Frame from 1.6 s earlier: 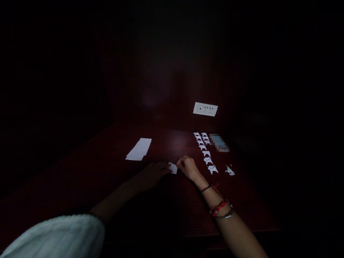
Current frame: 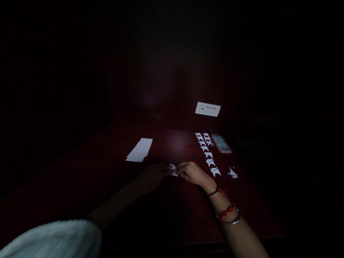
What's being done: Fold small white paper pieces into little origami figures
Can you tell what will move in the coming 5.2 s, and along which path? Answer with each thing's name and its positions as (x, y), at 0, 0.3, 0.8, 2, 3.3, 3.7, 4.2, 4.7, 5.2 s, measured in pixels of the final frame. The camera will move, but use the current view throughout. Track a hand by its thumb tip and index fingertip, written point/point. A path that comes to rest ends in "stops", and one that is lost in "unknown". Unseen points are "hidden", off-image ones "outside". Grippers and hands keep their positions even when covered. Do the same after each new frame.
left hand: (161, 177)/(175, 171) (161, 177)/(175, 172) (161, 177)/(175, 172) (165, 179)/(176, 173) (162, 178)/(174, 175) (162, 178)/(175, 173) (160, 179)/(175, 176) (165, 176)/(174, 175) (213, 151)/(216, 148)
right hand: (182, 174)/(176, 176) (183, 174)/(174, 175) (183, 174)/(176, 174) (180, 174)/(176, 174) (180, 174)/(174, 169) (179, 176)/(175, 173) (181, 177)/(176, 177) (186, 176)/(181, 175) (222, 149)/(227, 138)

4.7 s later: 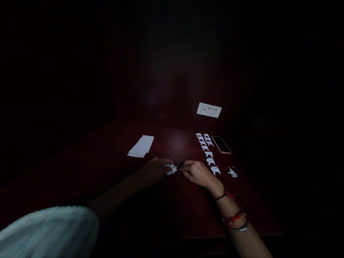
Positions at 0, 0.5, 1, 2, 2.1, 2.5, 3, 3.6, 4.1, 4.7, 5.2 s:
left hand: (164, 172)/(174, 172) (213, 150)/(216, 147) (209, 152)/(210, 148) (168, 176)/(175, 175) (169, 176)/(176, 175) (167, 175)/(175, 175) (162, 173)/(175, 175) (164, 174)/(177, 175) (166, 174)/(176, 175) stops
right hand: (186, 172)/(180, 171) (222, 149)/(227, 138) (219, 148)/(228, 138) (178, 170)/(173, 168) (178, 170)/(174, 168) (179, 172)/(176, 169) (177, 167)/(177, 168) (178, 167)/(178, 168) (179, 167)/(177, 167) (182, 173)/(176, 171) (184, 170)/(179, 170)

